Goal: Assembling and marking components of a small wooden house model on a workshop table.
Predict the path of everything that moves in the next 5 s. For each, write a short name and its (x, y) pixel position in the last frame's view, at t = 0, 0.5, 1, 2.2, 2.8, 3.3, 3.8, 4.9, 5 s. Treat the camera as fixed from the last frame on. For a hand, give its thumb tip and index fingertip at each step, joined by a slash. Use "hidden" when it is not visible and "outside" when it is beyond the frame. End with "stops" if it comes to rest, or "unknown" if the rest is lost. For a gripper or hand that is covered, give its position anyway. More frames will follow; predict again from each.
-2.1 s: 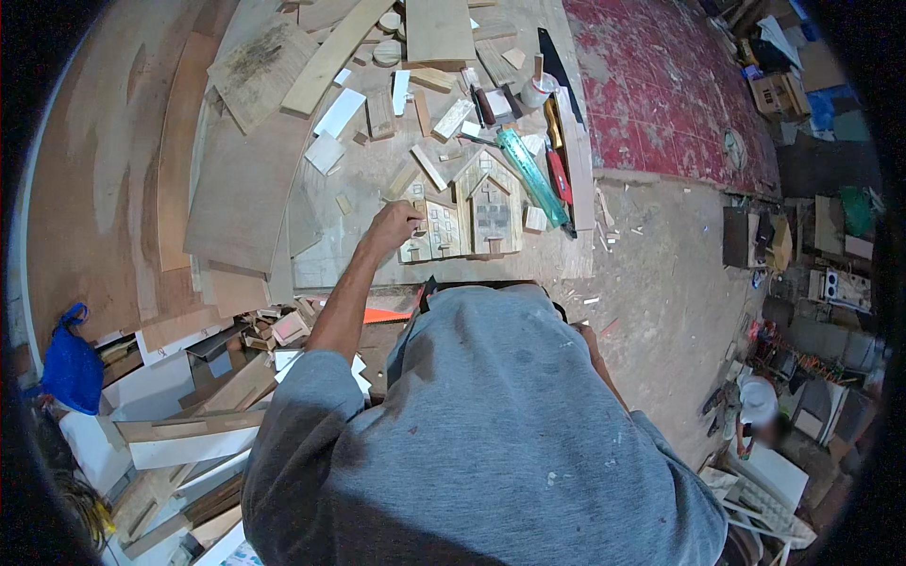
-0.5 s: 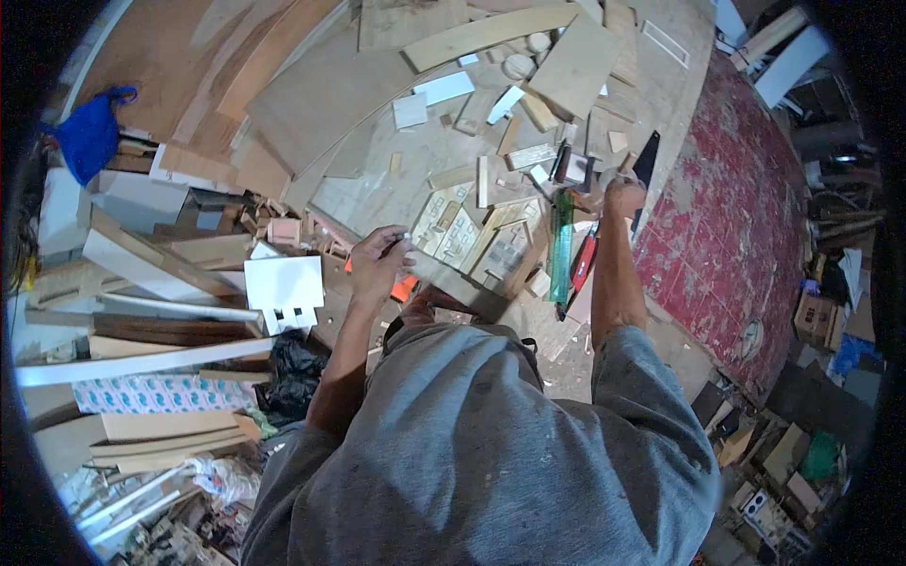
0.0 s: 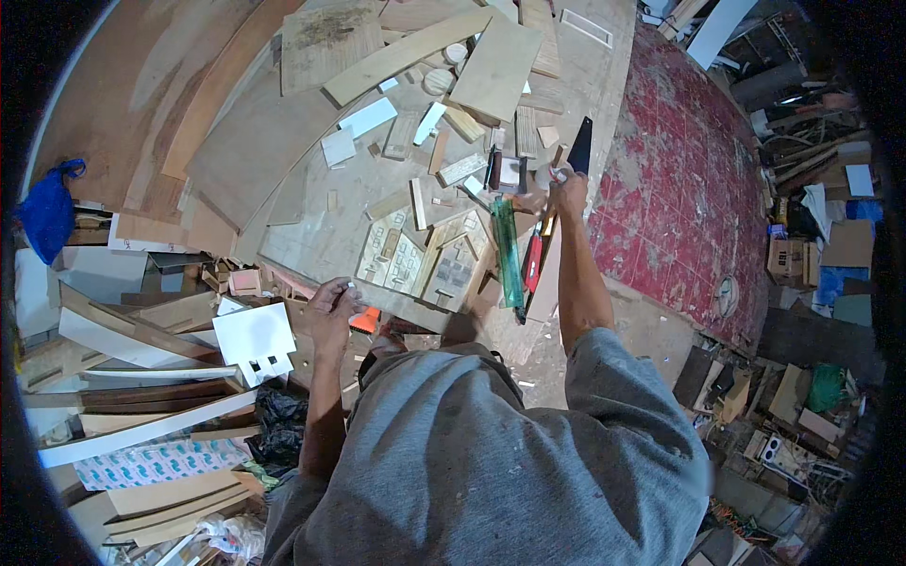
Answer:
small pale wooden trim piece: (348, 287) (360, 290) (361, 290) (435, 227) (493, 229) (489, 231) (490, 237) (477, 235) (478, 235)
left hand: (352, 291)/(350, 280) (361, 293)/(359, 283) (361, 294)/(361, 284) (427, 233)/(428, 220) (477, 227)/(485, 217) (473, 232)/(484, 223) (479, 238)/(489, 227) (475, 243)/(471, 240) (475, 244)/(471, 241)
right hand: (553, 184)/(560, 171) (545, 178)/(555, 179) (550, 172)/(558, 180) (538, 206)/(536, 191) (507, 256)/(504, 224) (518, 249)/(499, 232) (517, 259)/(498, 241) stops

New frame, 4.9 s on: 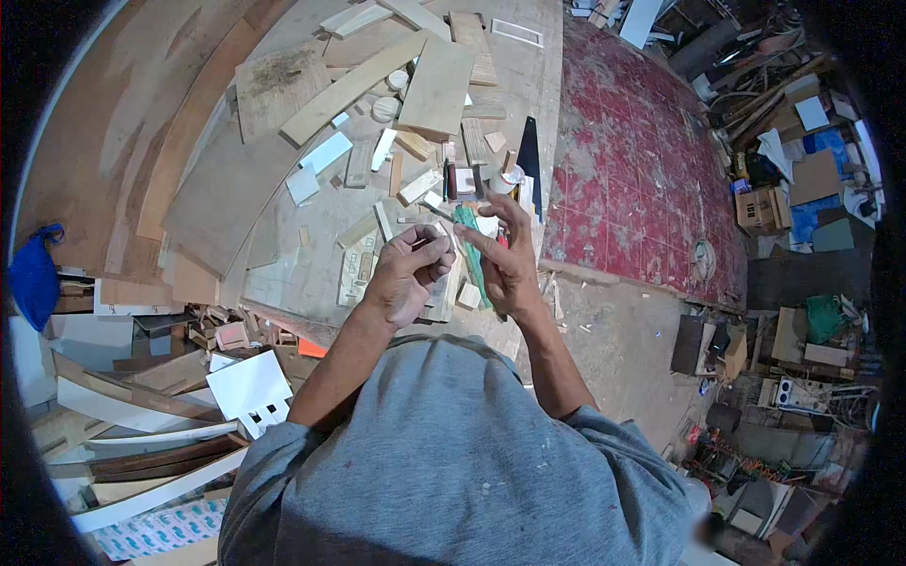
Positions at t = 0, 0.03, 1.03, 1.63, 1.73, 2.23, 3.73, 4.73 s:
small pale wooden trim piece: (443, 233) (443, 234) (417, 257) (409, 259) (413, 259) (395, 264) (372, 286) (369, 285)
left hand: (442, 241)/(438, 240) (442, 242)/(438, 241) (407, 258)/(400, 259) (400, 261)/(389, 264) (405, 258)/(393, 262) (389, 266)/(387, 258) (364, 311)/(368, 288) (365, 313)/(368, 291)
right hand: (488, 253)/(460, 231) (489, 254)/(460, 231) (462, 277)/(424, 247) (458, 279)/(416, 250) (466, 274)/(431, 242) (518, 212)/(525, 188) (388, 293)/(371, 271) (379, 300)/(368, 269)

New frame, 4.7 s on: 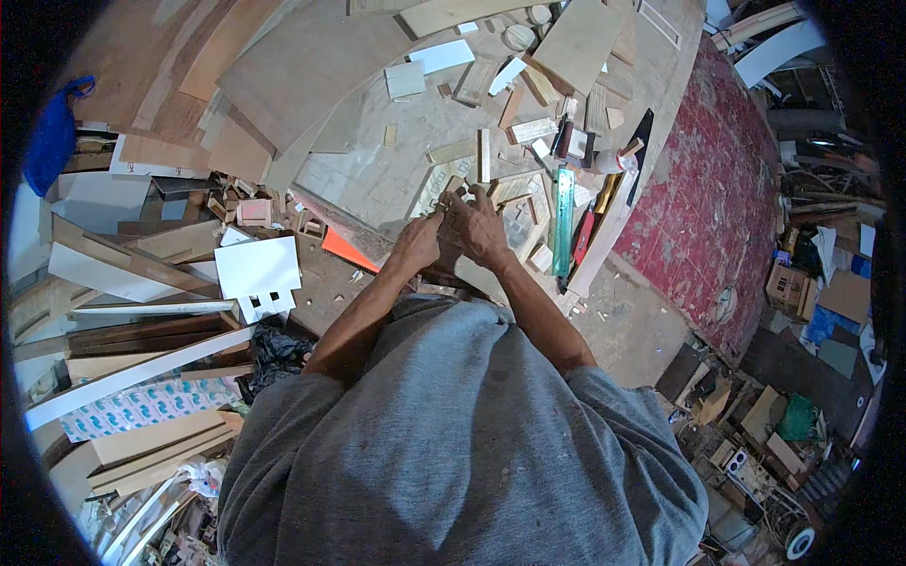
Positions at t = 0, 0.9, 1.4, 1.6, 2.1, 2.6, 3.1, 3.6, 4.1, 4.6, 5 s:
left hand: (428, 236)/(437, 214) (424, 242)/(432, 226) (408, 230)/(417, 214) (397, 220)/(404, 203) (382, 224)/(385, 203) (420, 195)/(422, 182) (446, 184)/(452, 182) (441, 191)/(448, 189) (445, 192)/(452, 192) (434, 194)/(446, 185) (435, 193)/(443, 186)
right hand: (451, 230)/(452, 194) (487, 214)/(477, 185) (468, 224)/(461, 184) (513, 206)/(519, 175) (619, 180)/(621, 163) (623, 179)/(632, 173) (588, 288)/(603, 283) (577, 304)/(593, 300) (581, 308)/(597, 303) (495, 238)/(500, 227) (458, 197)/(461, 186)

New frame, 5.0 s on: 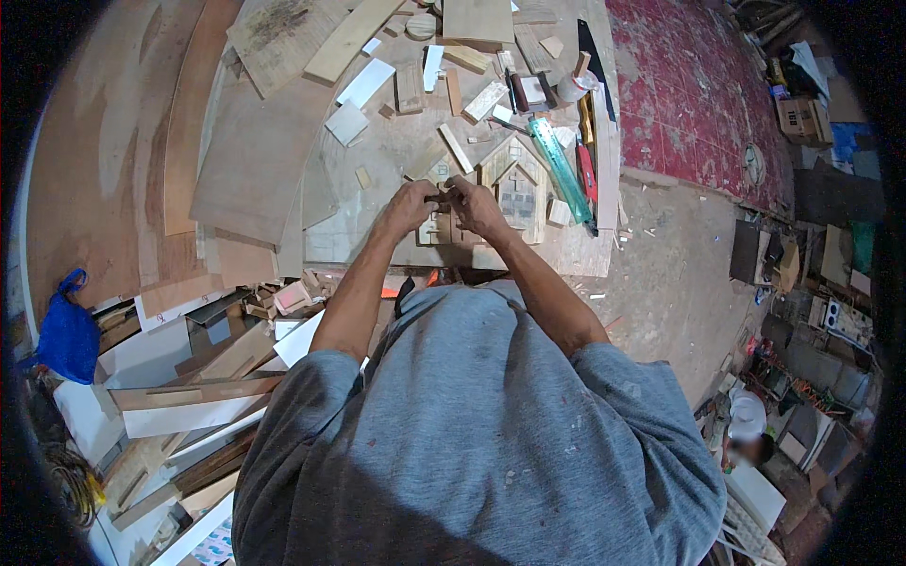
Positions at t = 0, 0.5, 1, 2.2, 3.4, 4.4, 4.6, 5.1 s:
right hand: (454, 198)/(451, 187) (448, 201)/(452, 191) (449, 204)/(449, 185) (499, 215)/(504, 192) (458, 215)/(452, 196) (561, 267)/(570, 243) stops

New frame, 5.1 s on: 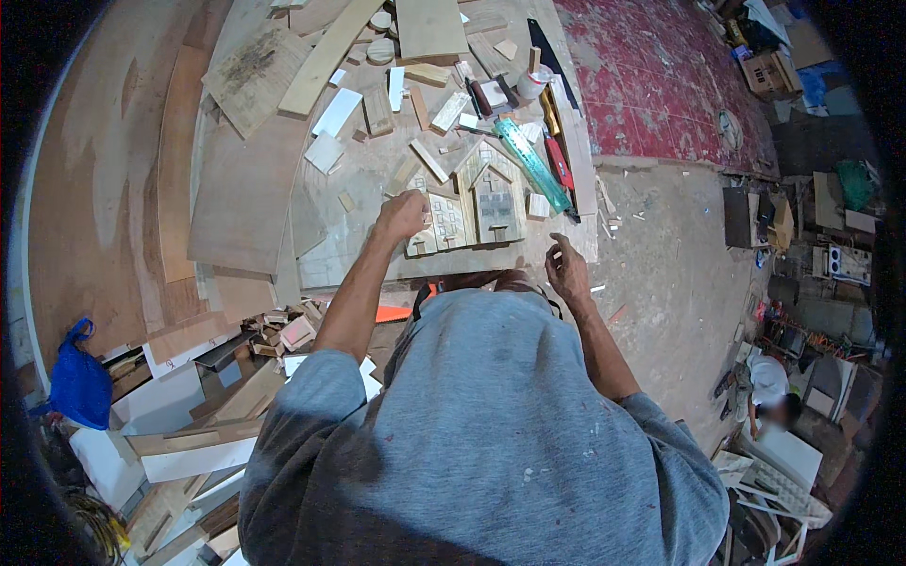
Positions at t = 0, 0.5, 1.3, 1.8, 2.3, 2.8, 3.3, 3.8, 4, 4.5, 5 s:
left hand: (423, 216)/(421, 211) (420, 218)/(421, 213) (426, 224)/(425, 211) (428, 226)/(433, 193) (428, 226)/(427, 192) (425, 225)/(425, 193) (424, 225)/(409, 186) (381, 352)/(377, 358) (462, 391)/(456, 394) (475, 384)/(464, 388) (477, 364)/(472, 368)
right hand: (549, 262)/(552, 237) (483, 223)/(477, 199) (507, 227)/(503, 203) (522, 241)/(519, 219) (524, 242)/(519, 218) (524, 242)/(521, 218) (537, 252)/(539, 231) (582, 239)/(587, 243) (583, 237)/(582, 240) (571, 256)/(573, 233) (580, 250)/(575, 240)

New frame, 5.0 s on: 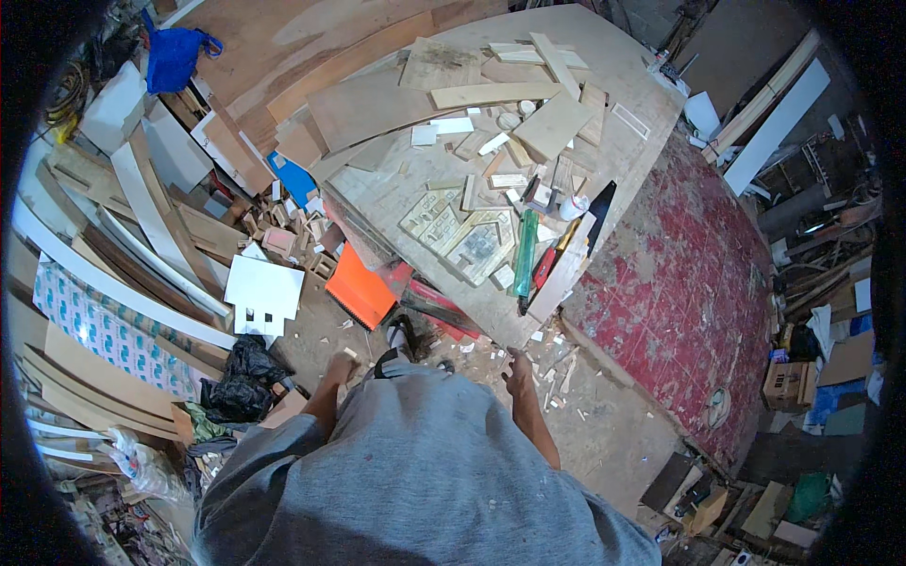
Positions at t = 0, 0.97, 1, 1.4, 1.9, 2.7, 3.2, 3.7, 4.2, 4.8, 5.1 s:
left hand: (359, 367)/(352, 369) (343, 386)/(340, 383) (342, 387)/(339, 384) (344, 393)/(336, 388) (344, 394)/(338, 395) (343, 385)/(340, 387) (336, 380)/(332, 380) (330, 377)/(324, 376) (341, 382)/(332, 379) (378, 228)/(371, 231) (454, 194)/(455, 196)
right hand: (509, 350)/(513, 347) (504, 354)/(511, 351) (502, 353)/(511, 349) (503, 353)/(511, 350) (500, 352)/(509, 350) (513, 362)/(513, 360) (518, 353)/(513, 360) (510, 351)/(517, 347) (512, 355)/(528, 348) (514, 414)/(515, 432) (470, 456)/(479, 454)

